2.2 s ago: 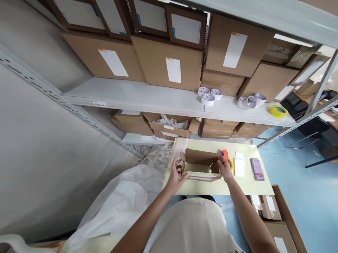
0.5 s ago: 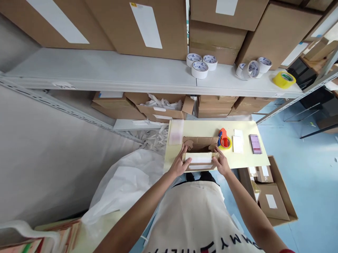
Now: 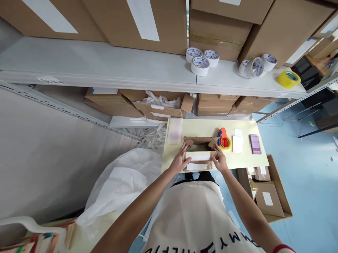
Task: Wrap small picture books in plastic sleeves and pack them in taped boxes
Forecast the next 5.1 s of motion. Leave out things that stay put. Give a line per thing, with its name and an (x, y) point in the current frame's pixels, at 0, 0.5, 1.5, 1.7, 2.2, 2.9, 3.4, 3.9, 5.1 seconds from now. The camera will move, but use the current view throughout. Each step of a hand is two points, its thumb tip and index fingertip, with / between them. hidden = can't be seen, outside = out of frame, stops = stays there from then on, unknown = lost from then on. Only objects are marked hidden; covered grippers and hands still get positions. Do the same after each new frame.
small cardboard box with white labels: (200, 155) (199, 153) (198, 156) (198, 155) (199, 152) (198, 148) (206, 150) (206, 155) (206, 155)
orange and blue tape dispenser: (224, 139) (224, 139) (224, 139) (224, 139) (224, 139) (224, 137) (234, 135) (221, 147) (225, 149)
left hand: (190, 155)/(187, 143) (194, 156)/(190, 140) (185, 150)/(182, 146) (188, 149)/(184, 146) (194, 154)/(188, 142) (202, 153)/(196, 141) (210, 159)/(208, 144) (207, 147)/(208, 141) (191, 142)/(191, 146)
right hand: (211, 154)/(211, 147) (211, 155)/(212, 146) (212, 153)/(213, 144) (212, 150)/(218, 136) (212, 149)/(211, 142) (215, 143)/(221, 133) (241, 134)/(236, 134) (225, 141)/(225, 146) (226, 143)/(228, 148)

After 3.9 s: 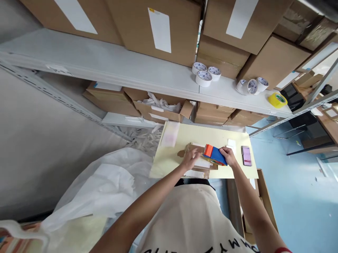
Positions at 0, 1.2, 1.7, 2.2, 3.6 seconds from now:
small cardboard box with white labels: (199, 160) (199, 160) (199, 162) (200, 162) (192, 157)
orange and blue tape dispenser: (215, 155) (219, 157) (214, 158) (215, 159) (228, 154)
left hand: (201, 154)/(203, 148) (186, 147)/(186, 151) (185, 152)/(185, 151) (197, 165)/(187, 144) (208, 164)/(209, 147)
right hand: (219, 149)/(219, 154) (220, 151)/(221, 156) (216, 153)/(218, 157) (217, 153)/(218, 158) (226, 150)/(230, 155)

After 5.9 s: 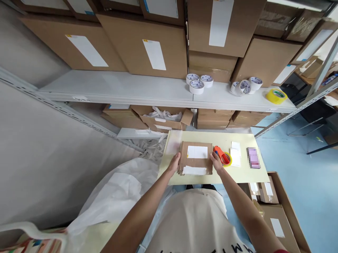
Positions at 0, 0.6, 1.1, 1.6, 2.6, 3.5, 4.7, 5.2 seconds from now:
small cardboard box with white labels: (195, 158) (194, 159) (197, 159) (198, 159) (199, 160) (202, 154) (202, 155) (201, 160)
pink picture books in plastic sleeve: (174, 143) (174, 143) (174, 143) (174, 143) (174, 143) (174, 143) hidden (205, 152)
left hand: (180, 151)/(184, 152) (176, 163)/(183, 156) (186, 164)/(181, 153) (193, 164)/(190, 164) (194, 174)/(183, 158) (176, 159)/(174, 155) unknown
right hand: (210, 154)/(208, 151) (213, 164)/(212, 156) (206, 166)/(214, 151) (201, 168)/(201, 164) (210, 149)/(210, 146) (190, 173)/(183, 159) (211, 164)/(216, 150) (212, 166)/(218, 150)

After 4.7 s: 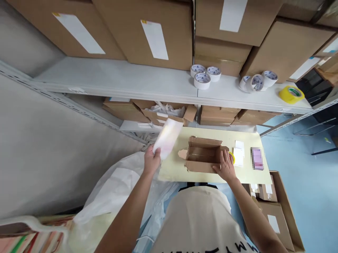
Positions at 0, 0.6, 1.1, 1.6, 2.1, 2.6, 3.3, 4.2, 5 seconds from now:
orange and blue tape dispenser: (231, 157) (231, 157) (231, 157) (231, 157) (231, 157) (231, 157) (231, 157) (224, 155) (231, 148)
right hand: (213, 164)/(220, 151) (214, 166)/(221, 150) (214, 164)/(221, 148) (226, 162)/(227, 148) (217, 165)/(214, 155) (218, 148)/(218, 136) (216, 161)/(213, 150) (221, 165)/(222, 157) (238, 146)/(239, 154)

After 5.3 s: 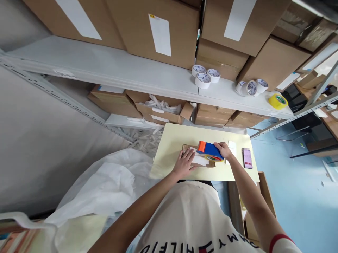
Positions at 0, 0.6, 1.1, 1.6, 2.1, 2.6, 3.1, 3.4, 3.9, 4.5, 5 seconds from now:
small cardboard box with white labels: (199, 157) (197, 158) (197, 158) (198, 158) (198, 156) (200, 155) (196, 154) (194, 154) (196, 153) (196, 150) (193, 152)
orange and blue tape dispenser: (210, 151) (210, 152) (215, 155) (215, 155) (214, 153) (222, 153) (221, 154) (221, 154) (222, 155) (221, 152) (219, 154)
left hand: (196, 166)/(196, 154) (200, 149)/(200, 150) (180, 151)/(178, 154) (182, 155)/(178, 151) (192, 170)/(185, 144) (190, 165)/(196, 146) (193, 167)/(195, 146) (208, 165)/(210, 146) (208, 166)/(212, 157) (202, 154)/(197, 141) unknown
right hand: (212, 143)/(218, 151) (214, 144)/(220, 152) (216, 146)/(225, 153) (216, 146)/(225, 154) (217, 146)/(225, 153) (222, 146)/(229, 154) (222, 148)/(227, 155) (221, 147)/(226, 155) (219, 153)/(224, 154) (221, 160)/(220, 156) (215, 164)/(217, 151)

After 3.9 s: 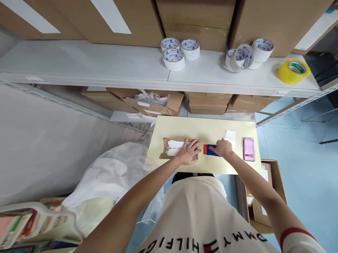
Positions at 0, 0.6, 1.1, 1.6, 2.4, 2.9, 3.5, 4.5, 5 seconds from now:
small cardboard box with white labels: (180, 148) (177, 146) (175, 148) (173, 150) (169, 156) (168, 149) (175, 148) (181, 150) (173, 148)
orange and blue tape dispenser: (212, 150) (213, 144) (211, 147) (211, 149) (211, 149) (211, 149) (208, 153) (198, 174) (188, 173)
left hand: (196, 161)/(201, 151) (188, 149)/(183, 135) unknown
right hand: (209, 147)/(216, 147) (213, 154)/(213, 149) (207, 157)/(209, 144) (189, 151)/(191, 140) (184, 156)/(187, 149) (194, 154)/(198, 147) (207, 160)/(207, 162) (200, 173)/(191, 180) (188, 172)/(181, 180)

